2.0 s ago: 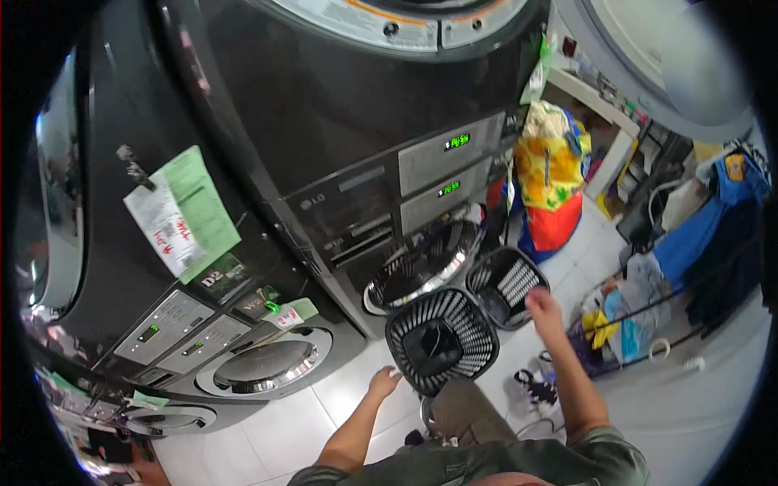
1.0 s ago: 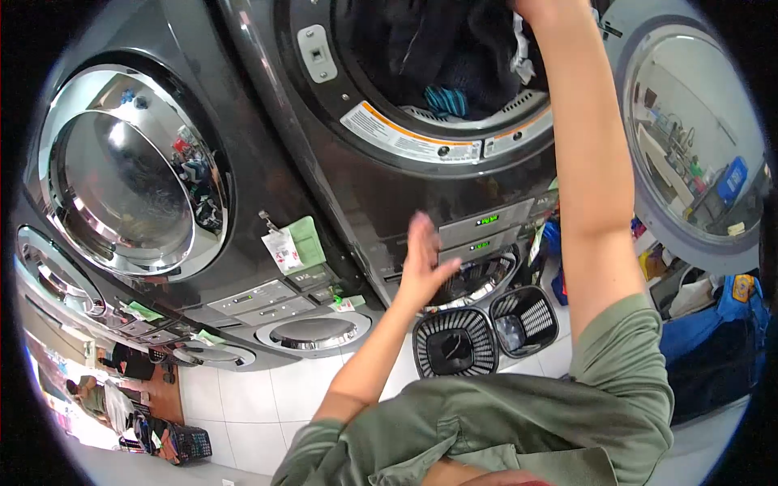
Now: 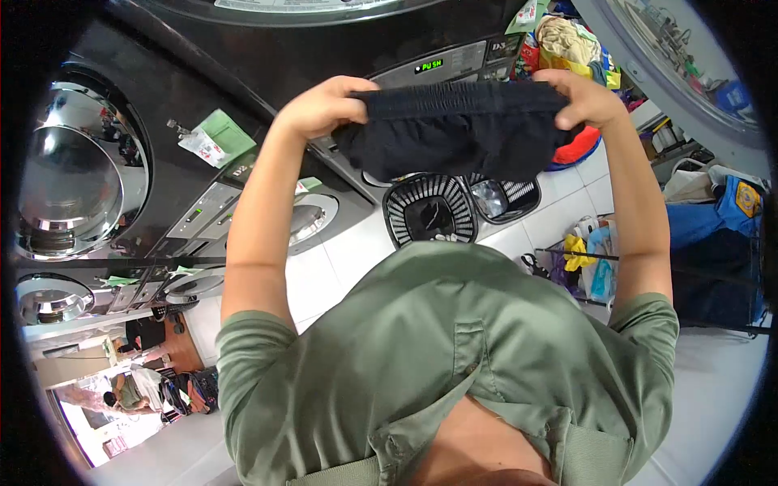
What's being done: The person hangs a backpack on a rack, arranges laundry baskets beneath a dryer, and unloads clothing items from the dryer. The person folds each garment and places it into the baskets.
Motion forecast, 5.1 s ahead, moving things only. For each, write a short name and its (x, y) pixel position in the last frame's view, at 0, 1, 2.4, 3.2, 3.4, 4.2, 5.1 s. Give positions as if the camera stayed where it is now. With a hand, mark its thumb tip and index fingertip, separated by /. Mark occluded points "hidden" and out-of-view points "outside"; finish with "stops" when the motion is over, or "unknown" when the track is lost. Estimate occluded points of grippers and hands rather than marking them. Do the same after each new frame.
black elastic-waist shorts: (456, 128) (441, 127) (422, 209) stops
white garment: hidden hidden hidden (471, 172) (441, 166) (445, 174) (436, 266)
left hand: (365, 112)/(384, 109) (360, 53)/(403, 61) (383, 60)/(392, 49) (380, 150)/(381, 138) (478, 109)/(479, 70) (276, 147)/(319, 137) (370, 279)/(355, 268)
right hand: (561, 130)/(529, 96) (488, 111)/(481, 104) unknown

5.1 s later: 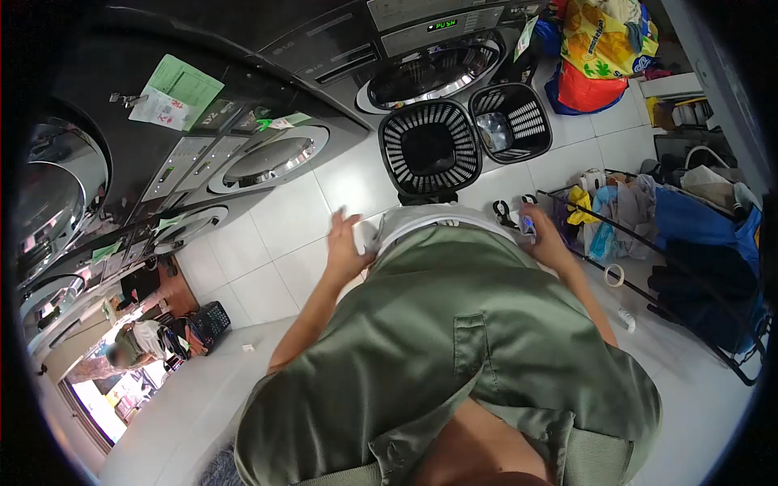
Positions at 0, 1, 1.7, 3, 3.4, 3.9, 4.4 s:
white garment: (438, 221) (418, 140) stops
black T-shirt with orange and white print: hidden hidden hidden (504, 103) (518, 127) (473, 150) (314, 172)
left hand: (363, 236)/(346, 223) (361, 155)/(346, 149) outside (454, 102)/(445, 64) (415, 97)/(409, 91) (449, 38)/(444, 26) (76, 128)/(82, 97)

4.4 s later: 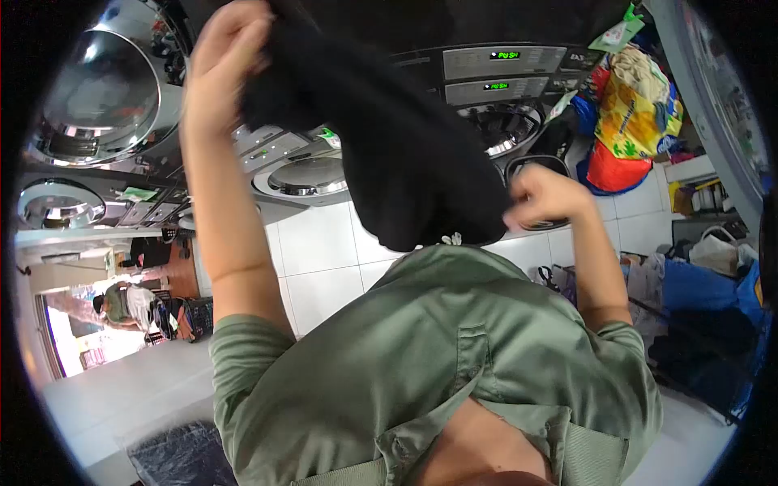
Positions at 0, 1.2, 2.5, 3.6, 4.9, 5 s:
black T-shirt with orange and white print: (395, 146) (458, 199) (458, 275) (368, 282) (451, 226) (415, 211)
small black sock: hidden hidden hidden (470, 209) (521, 198) (521, 198)
left hand: (256, 21)/(261, 9) (334, 241)/(354, 238) (414, 263)/(414, 269) (367, 271)/(366, 271) (434, 213)/(430, 206) (427, 210)/(417, 203)
right hand: (507, 191)/(499, 175) (568, 222)/(551, 232) (512, 259)/(515, 262) (460, 213)/(461, 214) (529, 210)/(540, 209) (531, 215)/(541, 214)

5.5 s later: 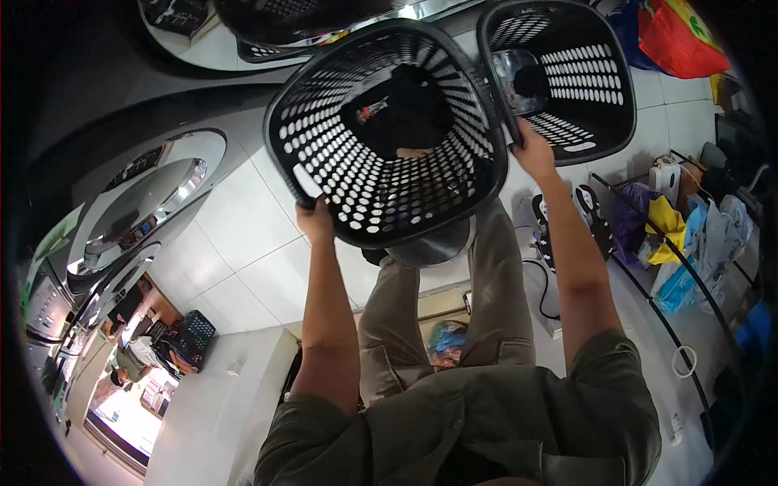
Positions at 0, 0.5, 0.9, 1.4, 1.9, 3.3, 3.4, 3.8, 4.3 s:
large black perforated laundry basket: (387, 134) (302, 177) (296, 188) stops
small black slotted laundry basket: (557, 81) (485, 96) stops
left hand: (322, 195)/(315, 197) (260, 220)/(251, 219) (265, 296)/(240, 282) unknown
right hand: (513, 146)/(517, 119) (437, 182)/(440, 145) (465, 307)/(501, 276) unknown

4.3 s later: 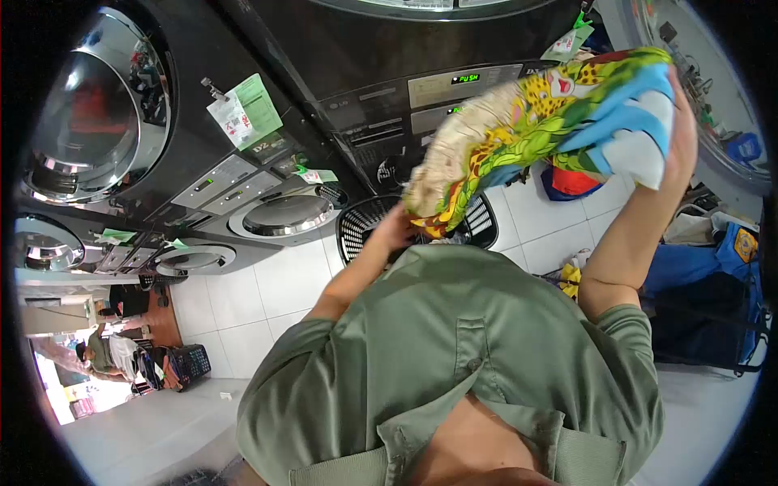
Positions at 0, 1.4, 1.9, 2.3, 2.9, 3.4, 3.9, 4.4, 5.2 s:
colorful jungle animal print cloth: (535, 128) (585, 230) (413, 217) (365, 246) (393, 215) (378, 162) (406, 183) (407, 186) (409, 248)
left hand: (415, 199)/(399, 196) (445, 178)/(458, 195) (311, 210)/(310, 208) (264, 245)/(267, 243) (252, 224)/(267, 220) (209, 195)/(226, 185) (262, 216)/(271, 215) (220, 180)/(230, 178) (343, 284)/(351, 278)
right hand: (662, 68)/(644, 69) (759, 232)/(759, 211) (557, 266)/(551, 257) (549, 245)/(543, 242) (590, 113)/(578, 108) (578, 78)/(573, 75) (579, 90)/(580, 89) (587, 93)/(586, 94) (505, 288)/(499, 268)

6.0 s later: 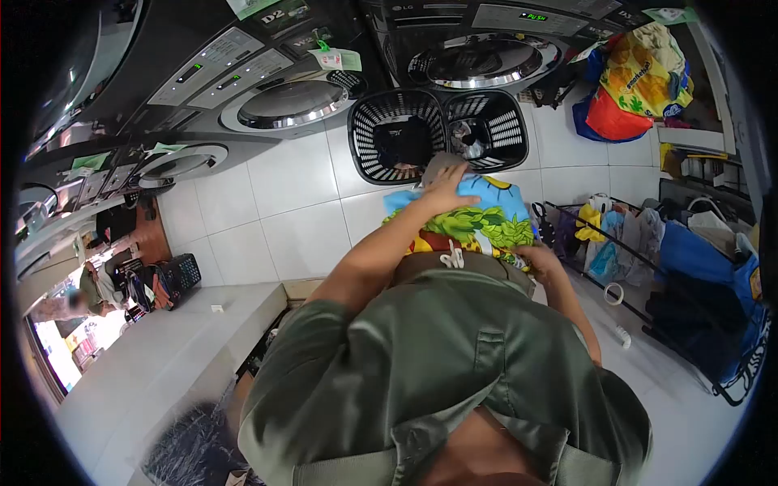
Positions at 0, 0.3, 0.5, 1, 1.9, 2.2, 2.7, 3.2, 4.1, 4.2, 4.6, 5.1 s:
colorful jungle animal print cloth: (468, 219) (511, 190) (532, 122) (464, 208) (389, 126) (389, 126) (389, 126) (389, 126) (389, 126) (389, 126) hidden hidden
small black garment: hidden hidden hidden hidden hidden (494, 20) (424, 90) (395, 128) (416, 131) (416, 131) (416, 131) hidden
left hand: (473, 193)/(466, 155) (497, 155)/(498, 159) (526, 82)/(526, 85) (457, 197)/(454, 204) (400, 105)/(384, 96) (539, 21)/outside (330, 150)/(312, 139) (295, 167)/(301, 146) (355, 164)/(346, 153) (354, 154)/(345, 144) (449, 40)/(452, 32) (615, 38)/(606, 38)
right hand: (517, 248)/(514, 243) (580, 181)/(571, 150) (609, 128)/(583, 115) (501, 216)/(508, 202) unknown

